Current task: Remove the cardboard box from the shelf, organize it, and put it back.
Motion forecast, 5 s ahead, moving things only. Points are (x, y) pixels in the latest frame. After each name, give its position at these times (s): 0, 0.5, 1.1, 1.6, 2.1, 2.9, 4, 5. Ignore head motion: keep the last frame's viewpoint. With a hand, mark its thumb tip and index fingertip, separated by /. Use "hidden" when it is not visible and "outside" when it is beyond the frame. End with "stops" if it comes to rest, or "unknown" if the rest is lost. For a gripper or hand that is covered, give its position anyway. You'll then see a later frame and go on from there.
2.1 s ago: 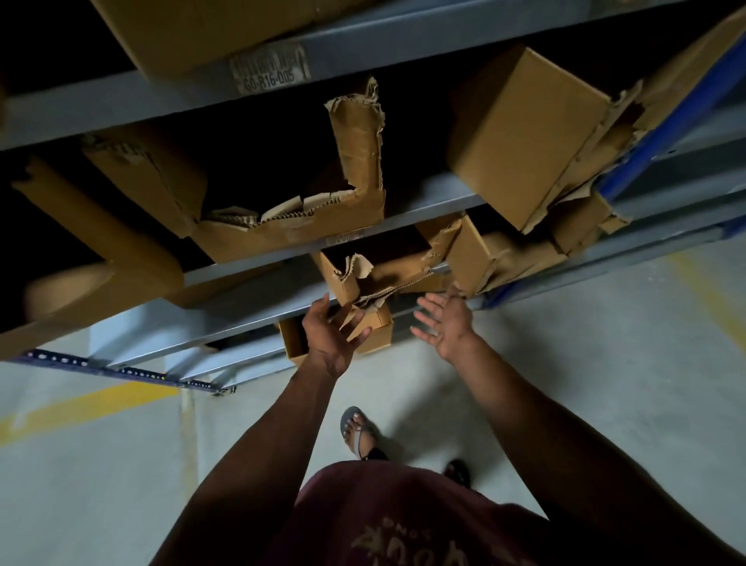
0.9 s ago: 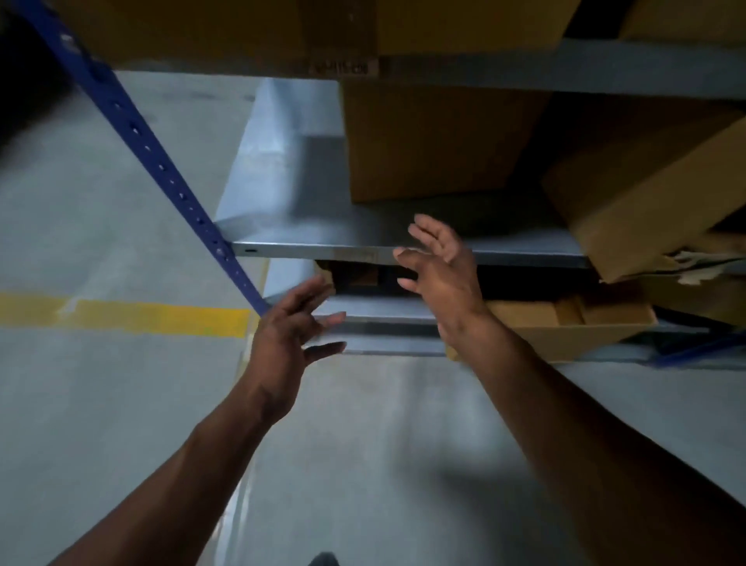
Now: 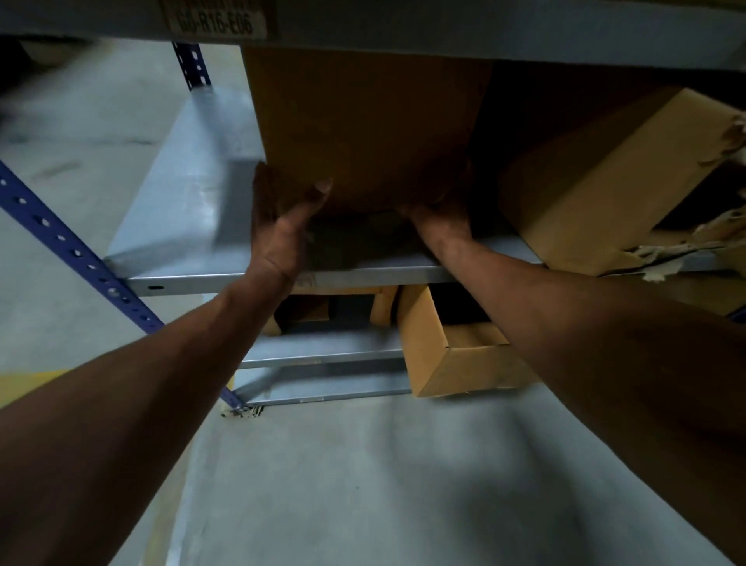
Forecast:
open cardboard bin with low torn front: (367, 131) (368, 172) (423, 195) (478, 376) hidden hidden hidden outside
left hand: (331, 187)/(279, 163) (300, 222)/(248, 219) (293, 214)/(258, 303) outside unknown
right hand: (386, 201)/(433, 168) (403, 251)/(493, 216) (623, 168)/(584, 220) outside unknown

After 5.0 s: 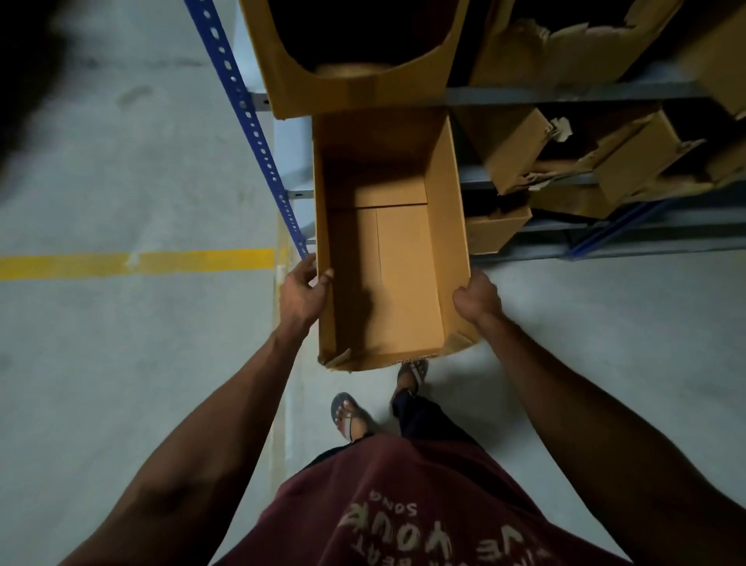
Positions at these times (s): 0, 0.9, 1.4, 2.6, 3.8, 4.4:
open cardboard bin with low torn front: (390, 239) (388, 175) (392, 169) (369, 173) stops
long taped cardboard bin: (373, 206) (373, 206) (373, 206) (373, 206) (368, 202) (367, 226)
left hand: (333, 269)/(319, 254) (345, 230)/(315, 193) (361, 236)/(342, 196) (375, 267)/(368, 255) (358, 218)/(334, 208) (340, 274)/(334, 260)
right hand: (456, 290)/(459, 277) (446, 202)/(436, 202) (467, 205)/(461, 202) (433, 251)/(428, 240) (396, 209)/(403, 205) (391, 262)/(398, 252)

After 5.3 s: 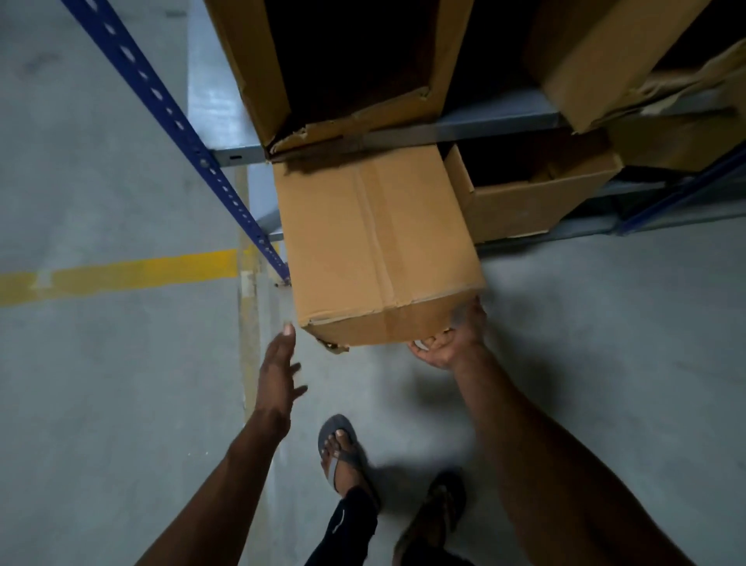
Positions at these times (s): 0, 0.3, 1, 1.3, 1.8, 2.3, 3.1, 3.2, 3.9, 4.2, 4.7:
long taped cardboard bin: (375, 245) (364, 257) outside outside hidden hidden outside outside (387, 332) (392, 321) (387, 337)
left hand: (287, 321)/(289, 330) (309, 312)/(308, 312) outside outside unknown
right hand: (468, 285)/(428, 304) (454, 308)/(436, 318) outside outside unknown

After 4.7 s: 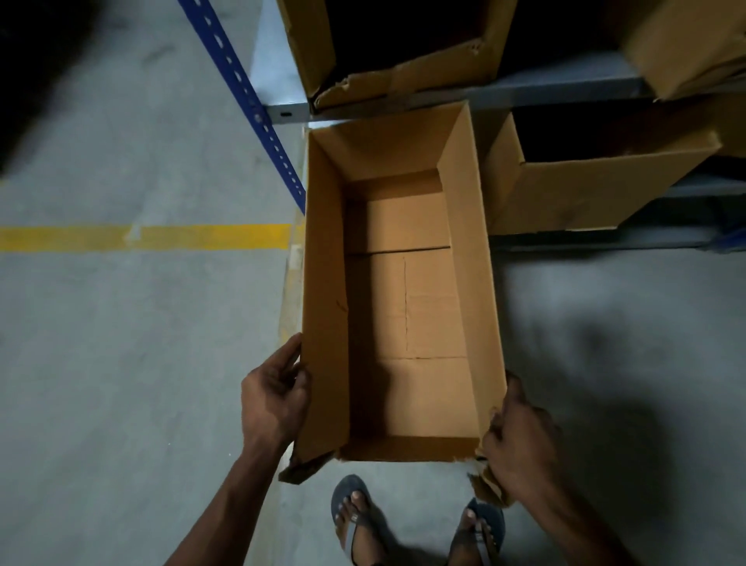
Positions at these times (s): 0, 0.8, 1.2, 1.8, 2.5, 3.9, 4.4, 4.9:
long taped cardboard bin: (399, 292) (416, 287) (409, 287) (393, 210) (420, 172) (410, 163) stops
cardboard bin with notched front: (594, 169) (594, 169) (594, 169) (594, 169) (594, 169) (612, 153) (595, 172) (592, 254)
left hand: (301, 369)/(297, 334) (327, 369)/(329, 333) (314, 350)/(310, 310) (337, 345)/(300, 302) (365, 197)/(328, 191) (636, 188)/(598, 145) (595, 194)/(517, 215) (553, 377)/(530, 363)
right hand: (485, 423)/(501, 371) (498, 404)/(514, 365) (496, 389)/(508, 356) (500, 199)/(504, 206) (460, 217)/(458, 190) (678, 194)/(684, 140) (666, 247)/(649, 225) (639, 444)/(623, 418)

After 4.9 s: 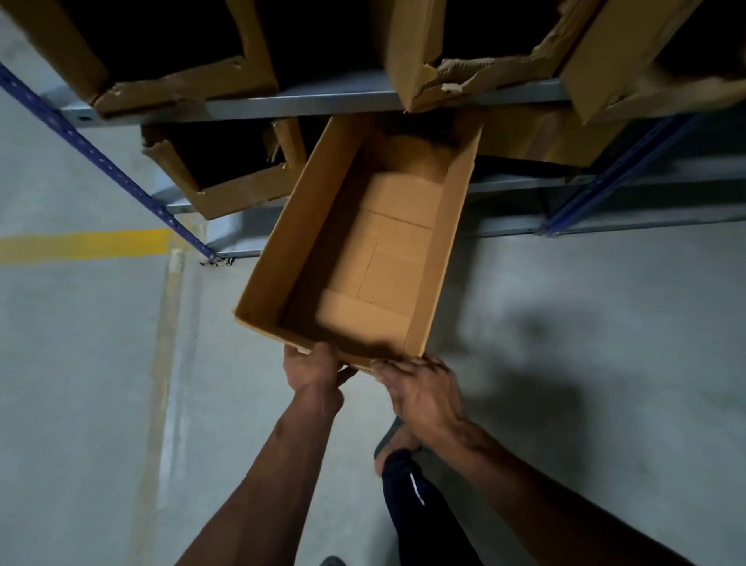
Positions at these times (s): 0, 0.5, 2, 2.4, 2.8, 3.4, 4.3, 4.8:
cardboard bin with notched front: (364, 239) outside (474, 392) (410, 298) (395, 243) (404, 218) (385, 168) (374, 154)
left hand: (329, 345)/(318, 336) outside outside/(311, 555) (300, 426)/(305, 386) (325, 341)/(332, 323) (343, 254)/(325, 236) (354, 216)/(342, 186) (382, 211)/(361, 183)
right hand: (387, 391)/(376, 372) outside (723, 492)/(705, 425) (563, 446)/(539, 406) (499, 360)/(499, 326) (488, 266)/(493, 246) (446, 166)/(446, 160) (438, 167)/(435, 151)

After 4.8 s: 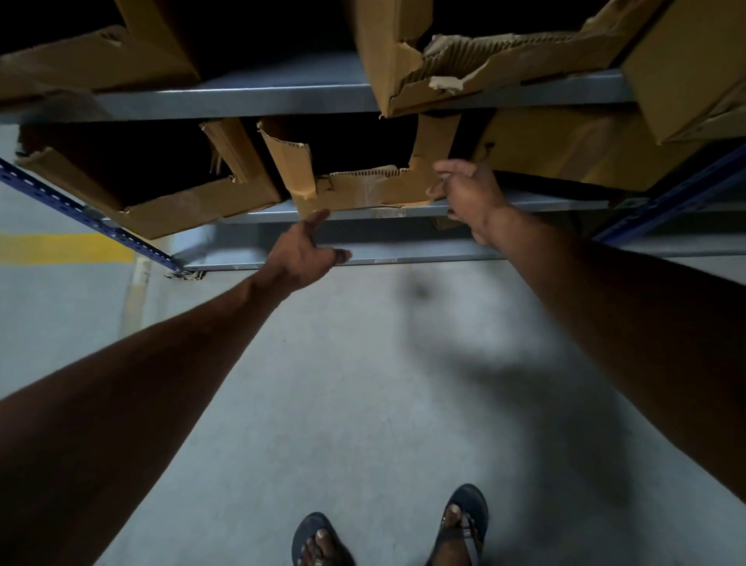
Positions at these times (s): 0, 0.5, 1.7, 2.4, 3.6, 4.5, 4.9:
wide yellowish taped cardboard box: (583, 147) (583, 147) (583, 147) (622, 265) outside hidden outside
left hand: (351, 251)/(327, 209) (469, 387)/(460, 352) (508, 192)/(528, 204) (543, 338)/(545, 324) outside unknown
right hand: (431, 193)/(430, 169) (595, 350)/(592, 322) (651, 207)/(586, 208) (681, 412)/(635, 401) outside unknown

